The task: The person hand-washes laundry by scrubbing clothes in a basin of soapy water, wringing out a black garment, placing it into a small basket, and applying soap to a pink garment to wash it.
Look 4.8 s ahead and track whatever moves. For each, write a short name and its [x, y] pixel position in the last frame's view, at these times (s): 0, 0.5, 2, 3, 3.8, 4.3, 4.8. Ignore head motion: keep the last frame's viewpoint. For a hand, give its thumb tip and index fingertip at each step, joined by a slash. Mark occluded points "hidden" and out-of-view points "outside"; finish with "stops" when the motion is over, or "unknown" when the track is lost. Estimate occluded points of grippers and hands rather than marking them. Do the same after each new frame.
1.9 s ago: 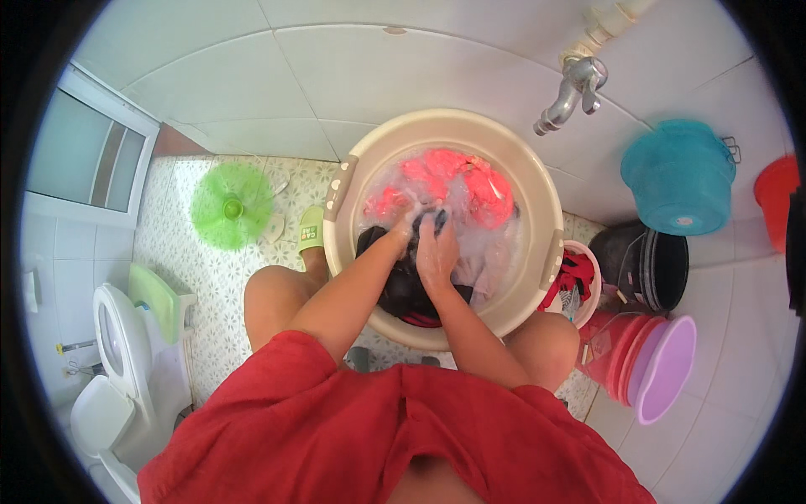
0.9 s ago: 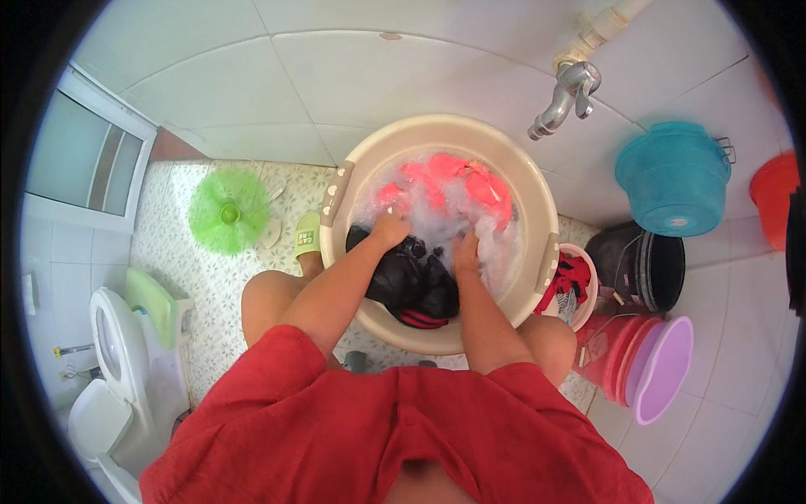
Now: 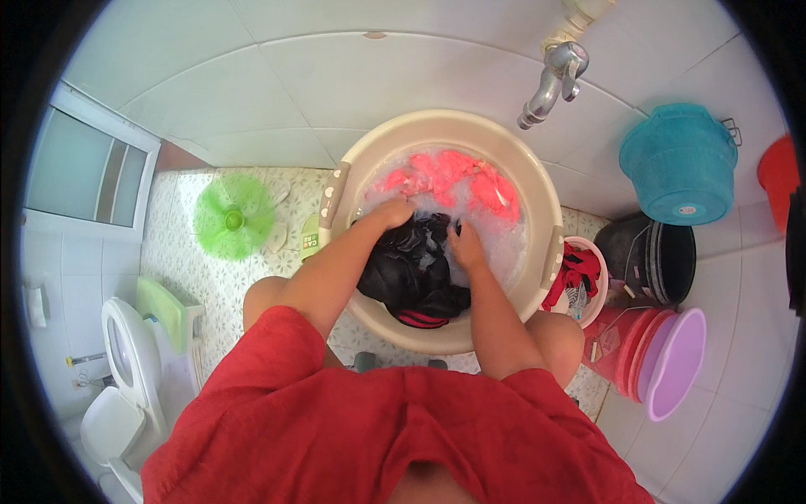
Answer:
left hand: [419, 198]/[405, 195] [450, 180]/[437, 170] [418, 209]/[428, 211] [420, 210]/[428, 213] [423, 186]/[416, 182] [428, 207]/[409, 188] [422, 248]/[417, 221]
right hand: [448, 225]/[457, 219] [484, 238]/[484, 230] [418, 202]/[428, 202] [419, 205]/[428, 209] [442, 232]/[447, 225] [450, 227]/[464, 217] [442, 236]/[451, 220]

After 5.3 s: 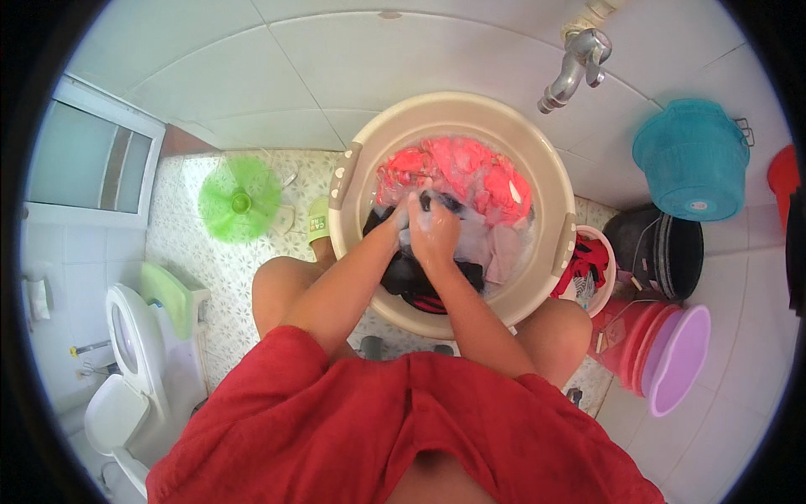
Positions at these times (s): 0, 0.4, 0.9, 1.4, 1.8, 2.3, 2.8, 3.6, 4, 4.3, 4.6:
black garment with red stripes: [413, 258] [428, 253] [415, 257] [429, 255] [433, 252] [426, 246] [427, 259] [432, 265] [411, 252] [424, 255] [430, 255]
left hand: [426, 183]/[442, 203] [438, 226]/[434, 188] [418, 172]/[431, 187] [437, 229]/[440, 196] [452, 177]/[451, 191] [427, 206]/[431, 195] [439, 201]/[436, 191] [438, 248]/[451, 212] [425, 175]/[434, 187] [422, 197]/[430, 199] [440, 238]/[433, 189]
right hand: [416, 192]/[423, 200] [457, 201]/[469, 198] [411, 201]/[426, 200] [462, 204]/[475, 197] [461, 215]/[470, 209] [468, 183]/[477, 180] [464, 210]/[470, 209] [456, 222]/[462, 206] [427, 205]/[431, 212] [441, 174]/[449, 182] [455, 205]/[472, 203]

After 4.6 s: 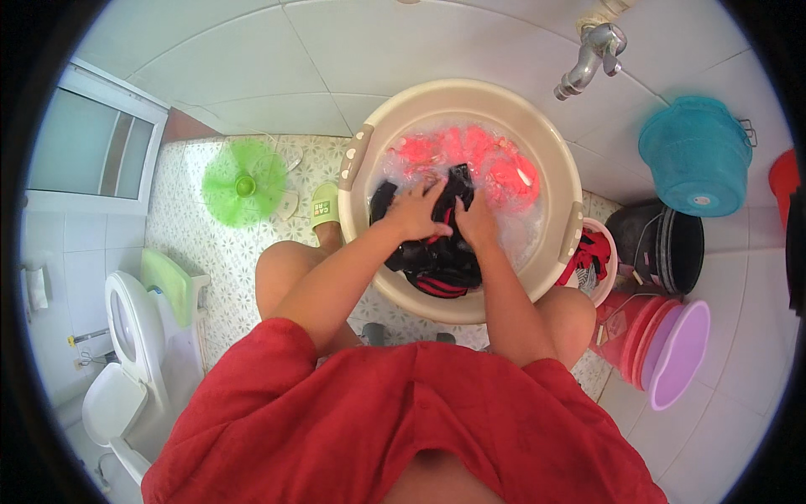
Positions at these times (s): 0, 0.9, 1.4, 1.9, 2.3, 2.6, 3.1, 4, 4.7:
black garment with red stripes: [435, 242] [443, 233] [453, 226] [455, 240] [455, 242] [451, 240] [444, 248] [418, 259] [439, 242]
left hand: [446, 225]/[438, 176] [438, 190]/[454, 163] [441, 221]/[435, 171] [446, 207]/[447, 197] [458, 216]/[452, 211] [447, 210]/[442, 206] [514, 175]/[512, 171] [431, 230]/[427, 210] [400, 211]/[414, 191]
right hand: [460, 192]/[477, 191] [487, 203]/[498, 186] [491, 186]/[487, 176] [497, 218]/[487, 206] [490, 224]/[484, 202] [480, 219]/[482, 196] [466, 221]/[483, 202] [450, 223]/[459, 202] [473, 238]/[474, 213]

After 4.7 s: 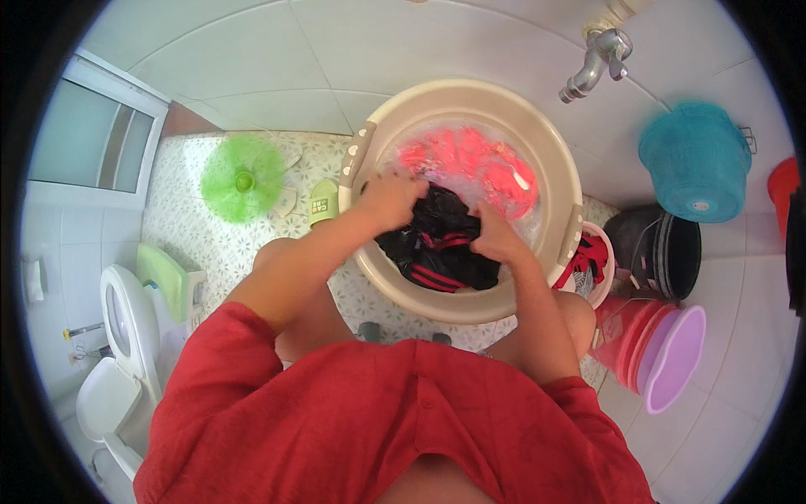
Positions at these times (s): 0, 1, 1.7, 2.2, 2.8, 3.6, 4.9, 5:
black garment with red stripes: [438, 242] [431, 235] [436, 227] [431, 241] [440, 232] [434, 239] [447, 226] [452, 222]
left hand: [400, 210]/[414, 190] [417, 230]/[413, 204] [413, 212]/[409, 194] [427, 206]/[436, 194] [408, 212]/[406, 195] [418, 212]/[413, 201] [467, 171]/[469, 166] [501, 153]/[497, 155]
right hand: [472, 239]/[474, 214] [449, 223]/[460, 198] [496, 215]/[493, 199] [437, 204]/[439, 191] [478, 223]/[491, 214] [455, 218]/[459, 205] [473, 205]/[491, 148] [459, 206]/[479, 131]

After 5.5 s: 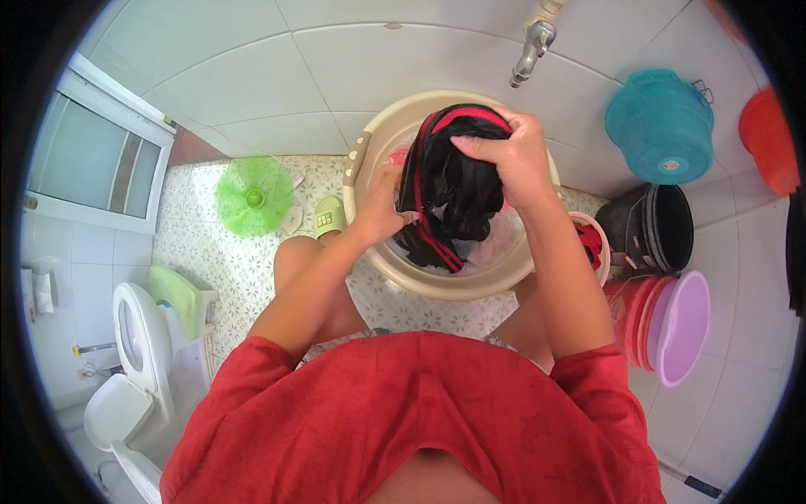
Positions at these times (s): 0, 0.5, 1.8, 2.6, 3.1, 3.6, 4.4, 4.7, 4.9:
black garment with red stripes: [451, 183] [477, 187] [445, 217] [447, 238] [435, 221] [431, 245] [436, 220] [437, 234] [445, 233]
left hand: [420, 194]/[403, 152] [467, 149]/[485, 139] [420, 201]/[429, 176] [424, 203]/[424, 194] [409, 208]/[425, 180] [420, 226]/[415, 215] [405, 252]/[435, 208] [411, 230]/[415, 219] [424, 217]/[427, 205]
right hand: [461, 136]/[459, 115] [531, 178]/[527, 152] [454, 210]/[482, 186] [439, 213]/[443, 201] [454, 209]/[456, 201] [436, 204]/[441, 194] [446, 233]/[445, 200] [436, 194]/[433, 194] [435, 211]/[435, 197]

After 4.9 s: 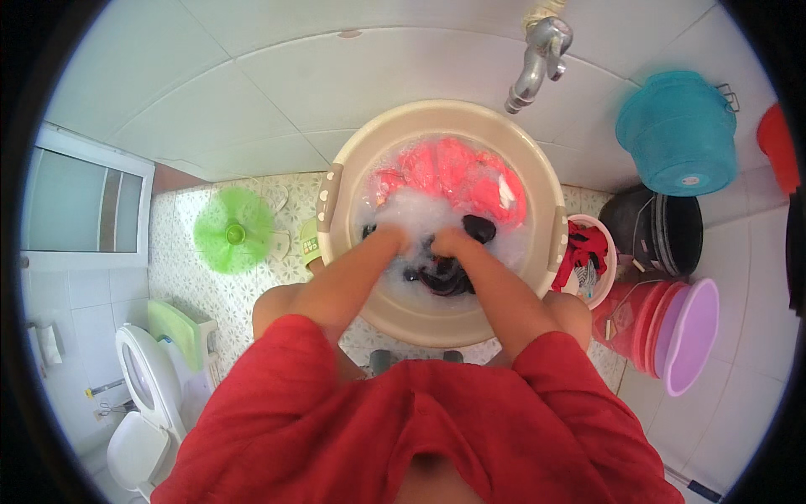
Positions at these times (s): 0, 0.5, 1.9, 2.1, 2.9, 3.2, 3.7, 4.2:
black garment with red stripes: [435, 256] [422, 251] [422, 251] [432, 250] [426, 249] [442, 249] [423, 238] [426, 245]
left hand: [410, 241]/[412, 225] [390, 252]/[396, 238] [409, 262]/[412, 216] [416, 246]/[418, 226] [409, 270]/[414, 221] [411, 253]/[417, 229] [391, 248]/[390, 218] [413, 269]/[418, 212]
right hand: [422, 234]/[420, 216] [447, 230]/[444, 214] [436, 253]/[440, 223] [434, 234]/[438, 217] [445, 248]/[445, 215] [438, 224]/[445, 207] [462, 215]/[455, 204] [440, 247]/[444, 212]

